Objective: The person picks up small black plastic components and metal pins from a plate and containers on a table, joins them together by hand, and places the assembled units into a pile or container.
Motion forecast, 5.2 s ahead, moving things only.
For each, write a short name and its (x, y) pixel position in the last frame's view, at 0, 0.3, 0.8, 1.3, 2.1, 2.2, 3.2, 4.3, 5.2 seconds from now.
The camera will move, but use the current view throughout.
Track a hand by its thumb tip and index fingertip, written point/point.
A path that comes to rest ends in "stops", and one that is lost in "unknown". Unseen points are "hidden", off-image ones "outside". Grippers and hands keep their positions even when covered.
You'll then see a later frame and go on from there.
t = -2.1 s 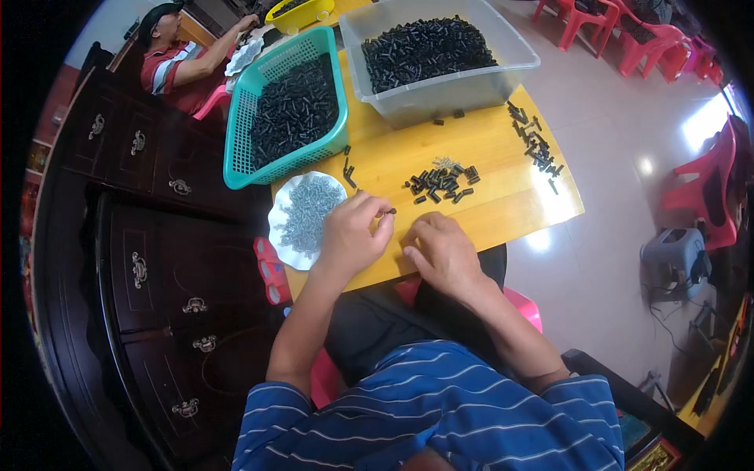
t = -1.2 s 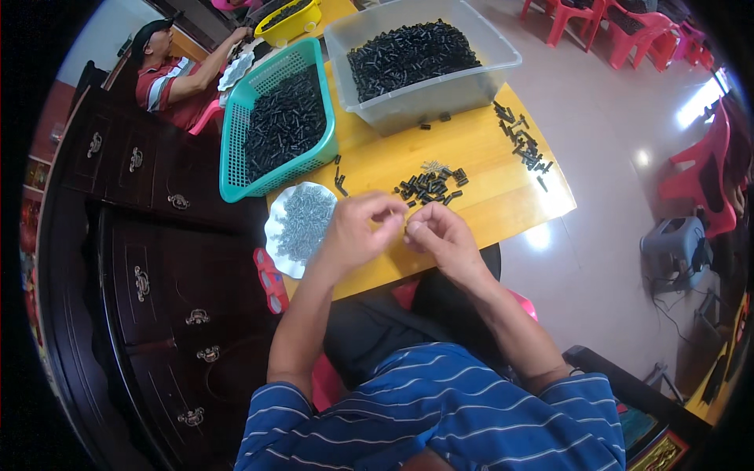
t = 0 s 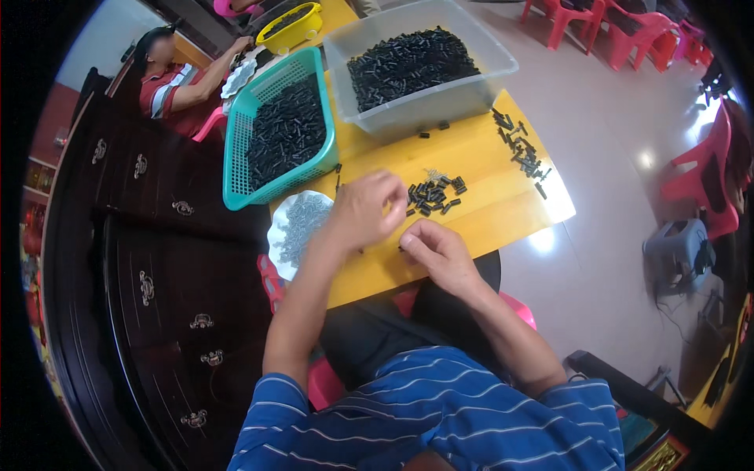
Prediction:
small black plastic component: (402, 248) (400, 257) (398, 269) (401, 260) (406, 244) (405, 244) (404, 247) (416, 227) (408, 236)
left hand: (398, 197)/(394, 193) (384, 260)/(379, 256) (386, 262)/(387, 255) (389, 255)/(388, 249) (388, 245)/(387, 241) (389, 246)/(389, 241) (396, 254)/(392, 244) (380, 204)/(379, 199) (394, 238)/(394, 232)
right hand: (402, 239)/(404, 244) (397, 253)/(397, 261) (398, 253)/(396, 264) (400, 247)/(401, 256) (413, 230)/(408, 238) (413, 229)/(408, 237) (407, 234)/(402, 241) (422, 216)/(417, 222) (413, 224)/(410, 226)

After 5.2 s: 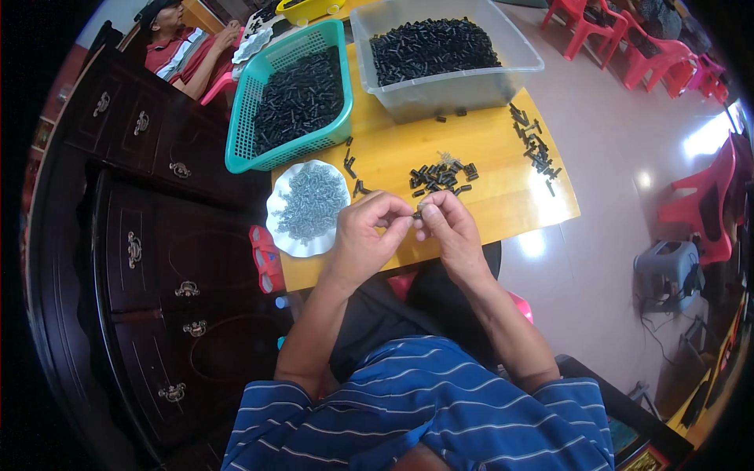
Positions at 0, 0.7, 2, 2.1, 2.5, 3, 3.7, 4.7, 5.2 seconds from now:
left hand: (404, 215)/(405, 209) (417, 211)/(409, 184) (422, 214)/(426, 189) (421, 214)/(424, 189) (428, 216)/(427, 196) (416, 208)/(415, 191) (381, 180)/(382, 164) (395, 217)/(397, 210) (390, 214)/(392, 205)
right hand: (425, 203)/(421, 205) (434, 198)/(426, 199) (431, 198)/(425, 202) (429, 199)/(423, 202) (440, 196)/(433, 201) (449, 195)/(442, 197) (425, 215)/(420, 233) (419, 211)/(418, 223) (419, 212)/(417, 222)

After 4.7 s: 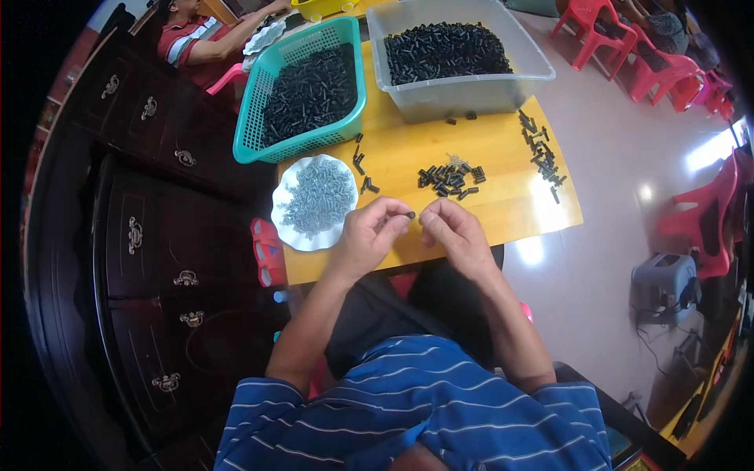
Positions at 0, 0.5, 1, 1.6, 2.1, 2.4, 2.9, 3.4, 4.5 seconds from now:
small black plastic component: (410, 215) (402, 213) (412, 227) (410, 230) (419, 219) (426, 212) (421, 212) (420, 216) hidden
left hand: (402, 215)/(405, 208) (398, 212)/(400, 204) (405, 224)/(407, 216) (405, 228)/(412, 222) (426, 208)/(432, 194) (437, 157)/(440, 148) (441, 148)/(441, 147) (395, 193)/(395, 190) (403, 287)/(402, 283)
right hand: (427, 211)/(425, 223) (427, 212)/(424, 222) (420, 223)/(424, 232) (416, 229)/(425, 233) (434, 208)/(433, 212) (432, 208)/(430, 209) (428, 209)/(420, 206) (427, 208)/(420, 210) (415, 276)/(413, 281)

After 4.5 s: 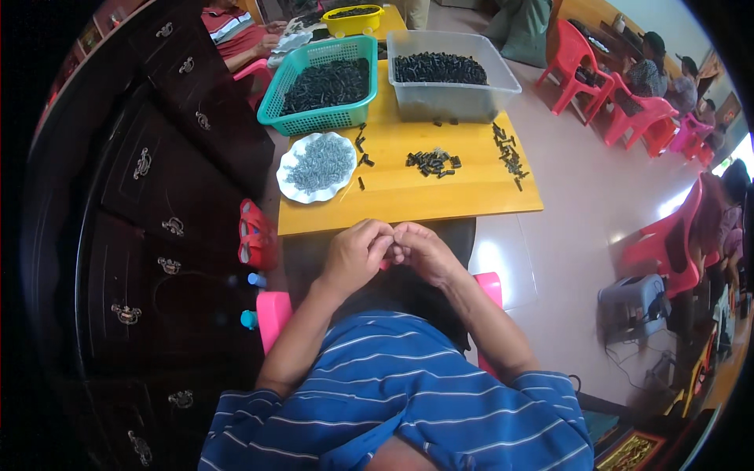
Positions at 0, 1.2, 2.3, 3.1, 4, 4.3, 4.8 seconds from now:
left hand: (387, 234)/(386, 230) (385, 227)/(386, 222) (388, 221)/(392, 217) (350, 183)/(353, 176) (382, 177)/(383, 168) (406, 166)/(400, 156) (414, 169)/(417, 159)
right hand: (397, 230)/(394, 236) (400, 230)/(396, 225) (402, 226)/(396, 223) stops

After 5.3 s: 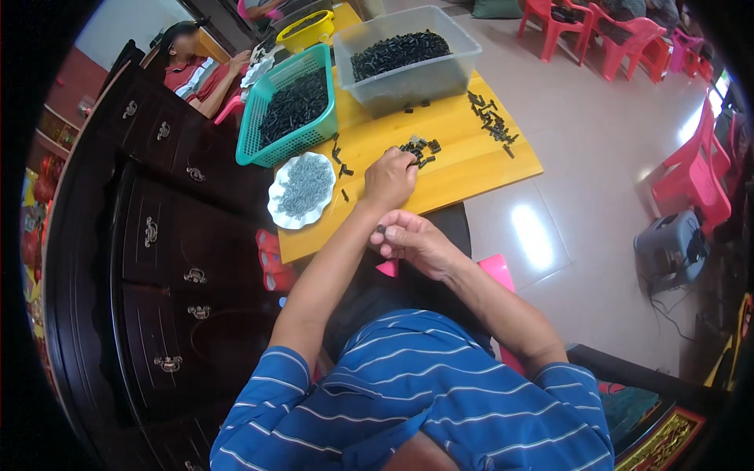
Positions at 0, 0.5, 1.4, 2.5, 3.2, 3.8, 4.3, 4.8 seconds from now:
small black plastic component: (381, 230) (381, 229) (378, 231) (398, 207) (384, 238) (382, 241) (388, 229) (383, 225)
small black plastic component: hidden hidden hidden hidden (396, 180) (388, 190) (380, 199) (379, 222)
left hand: (413, 165)/(413, 158) (407, 147)/(407, 143) (417, 144)/(418, 143) (419, 153)/(421, 149) (375, 193)/(375, 191) (391, 183)/(391, 176) (376, 197)/(376, 195) (371, 217)/(376, 215)
right hand: (390, 227)/(382, 222) (389, 226)/(380, 222) (386, 228)/(378, 223) (400, 205)/(395, 203) (387, 237)/(381, 235) (386, 238)/(380, 237) (392, 224)/(386, 223) (393, 222)/(390, 218)

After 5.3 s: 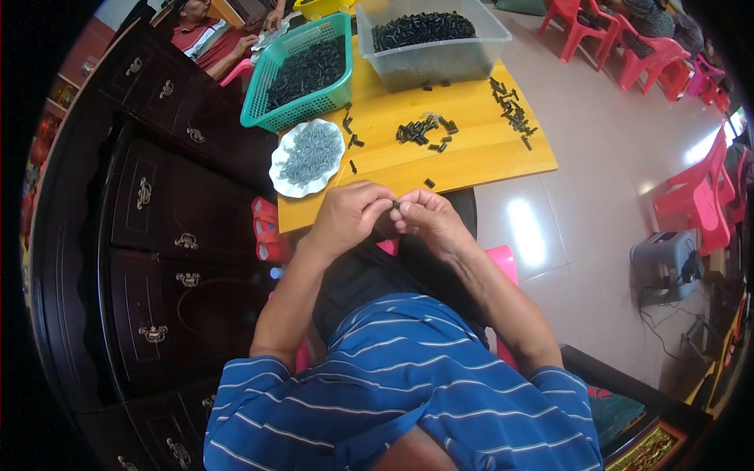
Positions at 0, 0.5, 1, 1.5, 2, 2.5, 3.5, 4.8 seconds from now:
small black plastic component: (395, 204) (396, 201) (402, 194) (404, 197) (365, 178) hidden hidden hidden
small black plastic component: (429, 183) (429, 183) (429, 183) (429, 183) (429, 183) (429, 183) (414, 165) (444, 149)
left hand: (385, 199)/(387, 194) (389, 204)/(394, 184) (400, 201)/(402, 175) (402, 203)/(402, 186) (361, 186)/(368, 172) (352, 123)/(355, 107) (413, 171)/(415, 160) (420, 116)/(416, 117)
right hand: (404, 201)/(400, 201) (407, 201)/(400, 200) (413, 190)/(406, 192) (415, 192)/(408, 193) (419, 200)/(411, 202) (408, 209)/(401, 212) (429, 158)/(429, 159) (450, 150)/(448, 149)

